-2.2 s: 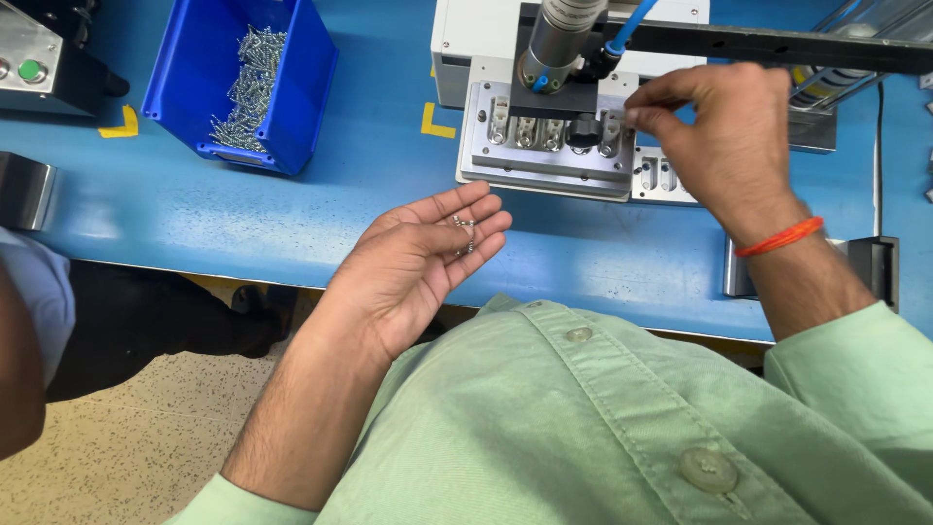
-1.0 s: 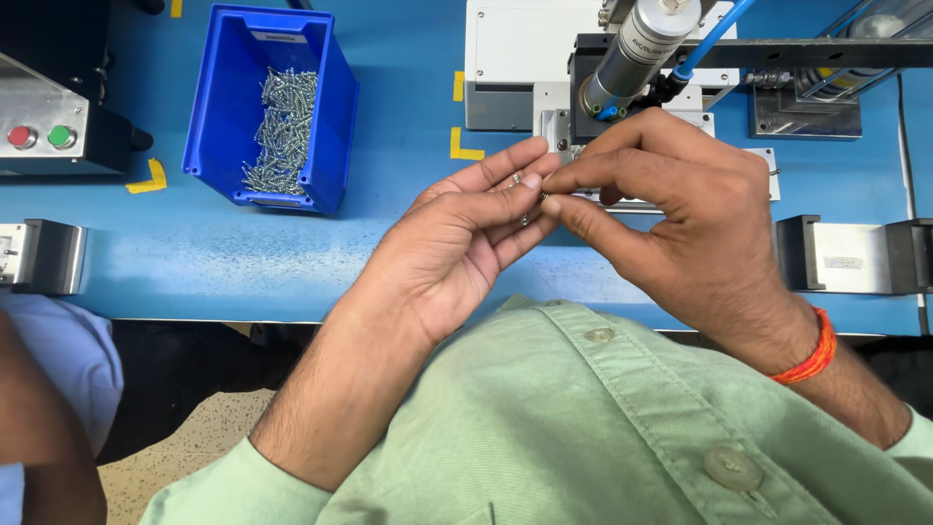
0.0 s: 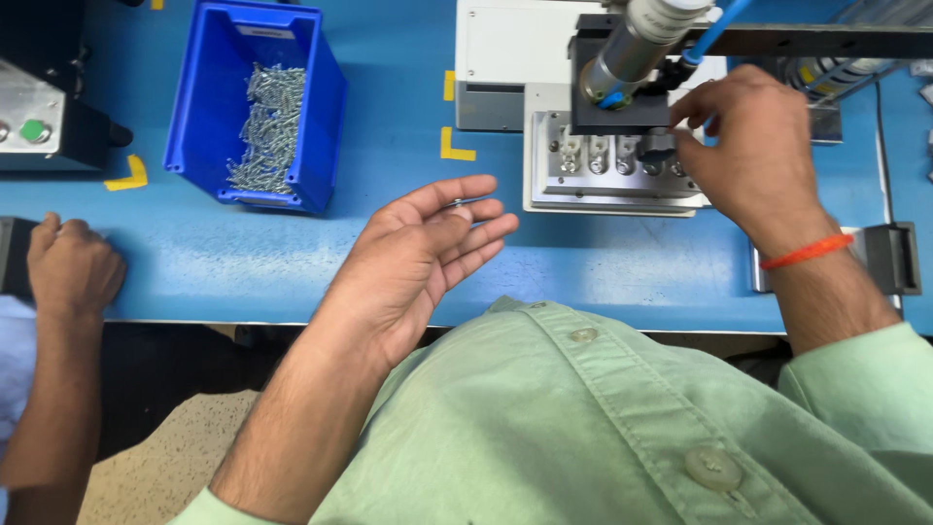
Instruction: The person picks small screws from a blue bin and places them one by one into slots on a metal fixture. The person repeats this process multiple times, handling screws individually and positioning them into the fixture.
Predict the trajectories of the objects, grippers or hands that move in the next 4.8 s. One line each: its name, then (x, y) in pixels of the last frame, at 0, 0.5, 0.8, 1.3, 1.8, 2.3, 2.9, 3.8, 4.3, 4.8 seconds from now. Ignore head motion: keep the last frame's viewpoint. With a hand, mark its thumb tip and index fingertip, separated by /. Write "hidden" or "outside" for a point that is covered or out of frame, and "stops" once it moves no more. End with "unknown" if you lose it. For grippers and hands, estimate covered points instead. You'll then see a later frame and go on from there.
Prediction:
handful of small screws: (461, 207) (509, 207) (521, 209) (519, 207) (486, 176) (466, 182) (454, 188) (497, 193) (471, 168) (429, 198)
small screw: hidden hidden hidden (528, 207) (559, 142) (571, 111) (543, 131) hidden hidden hidden
small screw: hidden hidden hidden hidden hidden hidden hidden hidden (490, 177) (533, 122)
left hand: (472, 211)/(492, 185) (511, 218)/(526, 200) (522, 222)/(526, 205) (520, 219)/(526, 203) (486, 174)/(498, 153) (461, 189)/(471, 154) (459, 208)/(465, 186) (488, 206)/(504, 201) (472, 174)/(486, 166) (426, 203)/(451, 196)
right hand: (685, 136)/(688, 118) (606, 172)/(612, 145) (546, 216)/(538, 192) (541, 218)/(540, 196) (571, 151)/(565, 138) (591, 111)/(594, 101) (555, 134)/(558, 122) (512, 201)/(503, 179) (513, 170)/(507, 162) (548, 118)/(551, 108)

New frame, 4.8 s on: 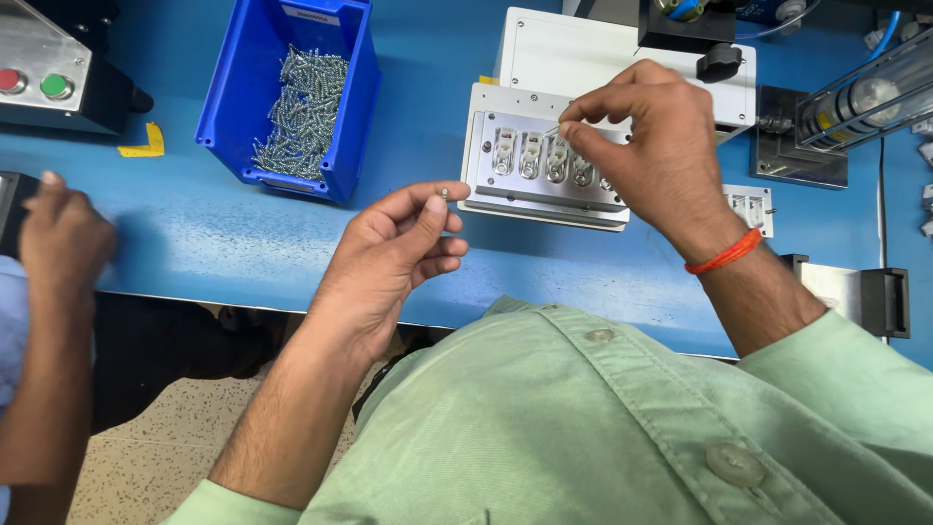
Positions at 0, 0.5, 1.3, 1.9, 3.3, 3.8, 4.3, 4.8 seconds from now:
metal fixture plate with five parts: (555, 159) (555, 159) (555, 159) (555, 159) (555, 159) (555, 159) (561, 154) (299, 87)
handful of small screws: (445, 194) (444, 202) (493, 182) hidden hidden hidden hidden hidden
small screw: hidden hidden hidden (513, 126) (512, 105) (507, 136) hidden hidden
left hand: (443, 199)/(466, 194) (443, 210)/(461, 206) (487, 185)/(501, 193) (451, 182)/(470, 179) (408, 207)/(428, 203) (410, 216)/(429, 215) (355, 270)/(370, 265) (305, 407)/(312, 402)
right hand: (566, 129)/(570, 120) (545, 133)/(549, 122) (510, 194)/(502, 172) (528, 124)/(533, 115) (527, 101)/(530, 94) (517, 135)/(520, 125) (556, 207)/(554, 102) (323, 133)/(329, 60)

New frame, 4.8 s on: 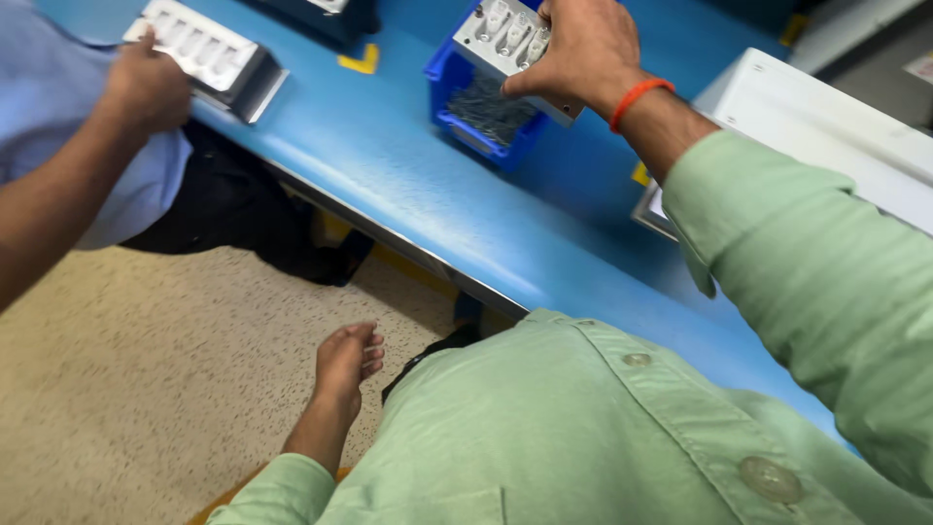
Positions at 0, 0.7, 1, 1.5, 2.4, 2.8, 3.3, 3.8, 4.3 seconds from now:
metal fixture plate with five parts: (518, 47) (345, 4) stops
metal fixture plate with five parts: hidden hidden (916, 407) outside (780, 189) (825, 166) stops
empty five-slot metal tray: hidden hidden hidden (446, 174) (446, 174) (446, 174) (446, 174) (475, 182) (608, 247)
left hand: (367, 326)/(373, 325) (348, 373)/(355, 374) (355, 320)/(365, 323) (375, 319)/(381, 323) (386, 349)/(387, 356) (401, 330)/(403, 335) (426, 265)/(418, 265) (459, 186)/(415, 162) (540, 251)/(534, 234)
right hand: (513, 94)/(547, 35) (555, 81)/(560, 50) (850, 386)/(880, 354) (912, 493)/outside (675, 248)/(721, 152) unknown

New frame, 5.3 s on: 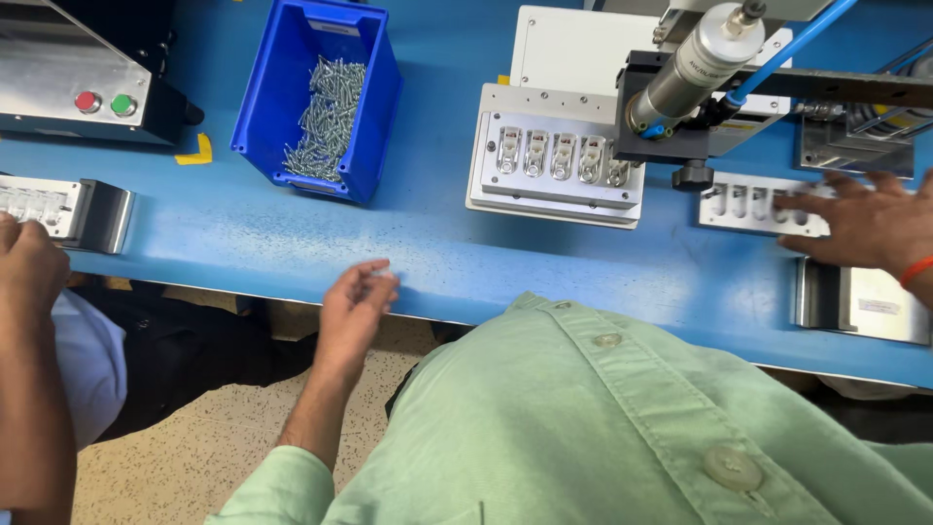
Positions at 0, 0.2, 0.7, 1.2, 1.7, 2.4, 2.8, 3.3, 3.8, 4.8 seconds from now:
empty five-slot metal tray: (758, 204) (784, 205) (794, 206) stops
handful of small screws: hidden hidden hidden (333, 98) (326, 94) (313, 84) (331, 94) (329, 79) (498, 244) (767, 286)
left hand: (390, 277)/(388, 264) (322, 202)/(319, 192) (361, 121)/(349, 80) (339, 97)/(339, 93) (306, 83)/(311, 74) (310, 67)/(315, 65) (332, 83)/(338, 71) (323, 70)/(330, 73) (489, 234)/(501, 241) (767, 274)/(766, 289)
right hand: (778, 245)/(787, 200) (779, 241)/(803, 192) (598, 311)/(667, 234) (601, 308)/(665, 235) (604, 309)/(665, 236) (610, 304)/(669, 230) (620, 307)/(680, 227) (610, 307)/(676, 225) (597, 296)/(600, 273) (796, 300)/(792, 281)

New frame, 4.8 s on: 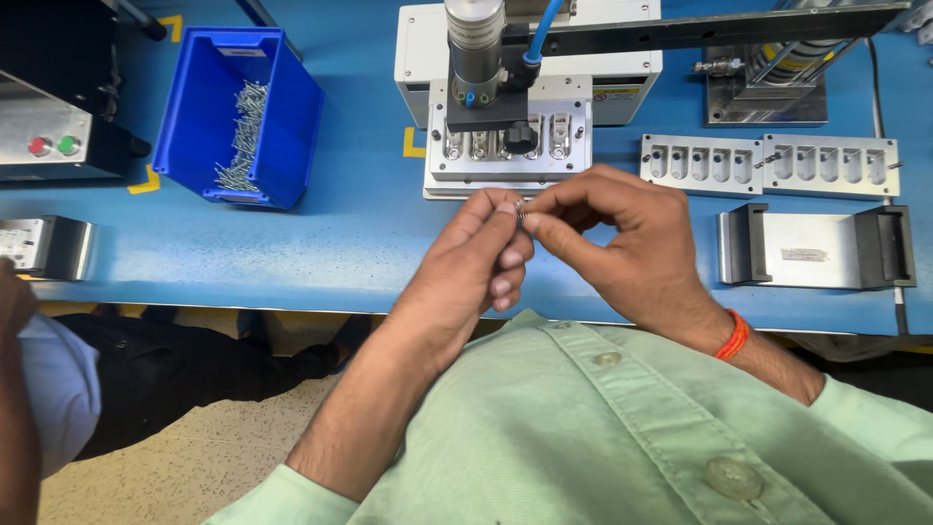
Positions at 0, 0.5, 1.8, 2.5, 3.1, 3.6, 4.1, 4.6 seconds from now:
handful of small screws: (518, 214) (396, 155) hidden (316, 164) (314, 157) (288, 153) (268, 127) (278, 154)
small screw: hidden (538, 87) (512, 99) hidden hidden hidden hidden hidden
small screw: hidden hidden hidden hidden hidden (291, 163) (354, 120) (418, 131)
left hand: (512, 202)/(521, 218) (391, 149)/(413, 166) (368, 160)/(396, 169) (312, 163)/(350, 157) (309, 165)/(335, 152) (279, 150)/(308, 144) (259, 132)/(289, 116) (266, 150)/(299, 144)
right hand: (536, 222)/(535, 206) (556, 92)/(561, 82) (524, 96)/(527, 87) (424, 85)/(429, 65) (297, 167)/(297, 148) (295, 162)/(308, 158) (359, 121)/(365, 124) (424, 127)/(426, 115)

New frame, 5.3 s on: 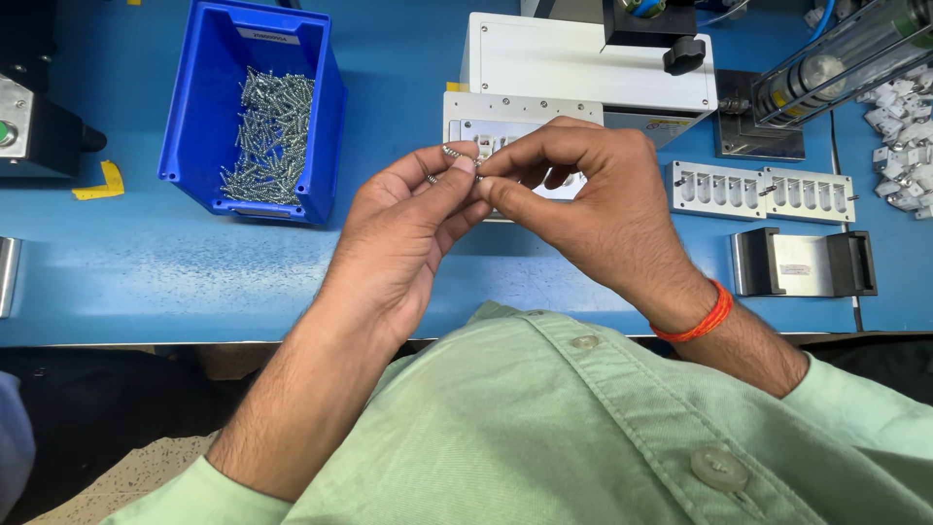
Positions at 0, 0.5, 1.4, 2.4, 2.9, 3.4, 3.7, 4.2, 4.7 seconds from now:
metal fixture plate with five parts: (525, 152) (525, 152) (525, 152) (525, 152) (525, 152) (525, 152) (525, 152) (503, 152) (292, 129)
handful of small screws: (456, 160) (424, 173) (451, 199) (470, 189) (479, 185) hidden hidden hidden hidden
small screw: (478, 179) (524, 135) hidden hidden hidden hidden hidden hidden hidden
small screw: hidden hidden hidden hidden hidden (506, 126) (486, 138) hidden hidden
left hand: (464, 161)/(477, 156) (424, 172)/(436, 171) (481, 200)/(483, 203) (493, 209)/(501, 206) (467, 199)/(482, 194) (261, 108)/(262, 106) (281, 120)/(254, 111) (344, 184)/(344, 171) (344, 145)/(358, 132)
right hand: (487, 191)/(489, 173) (537, 137)/(537, 125) (485, 184)/(472, 165) (499, 186)/(496, 177) (493, 187)/(492, 168) (517, 124)/(521, 118) (499, 140)/(503, 131) (519, 195)/(511, 103) (370, 181)/(350, 60)

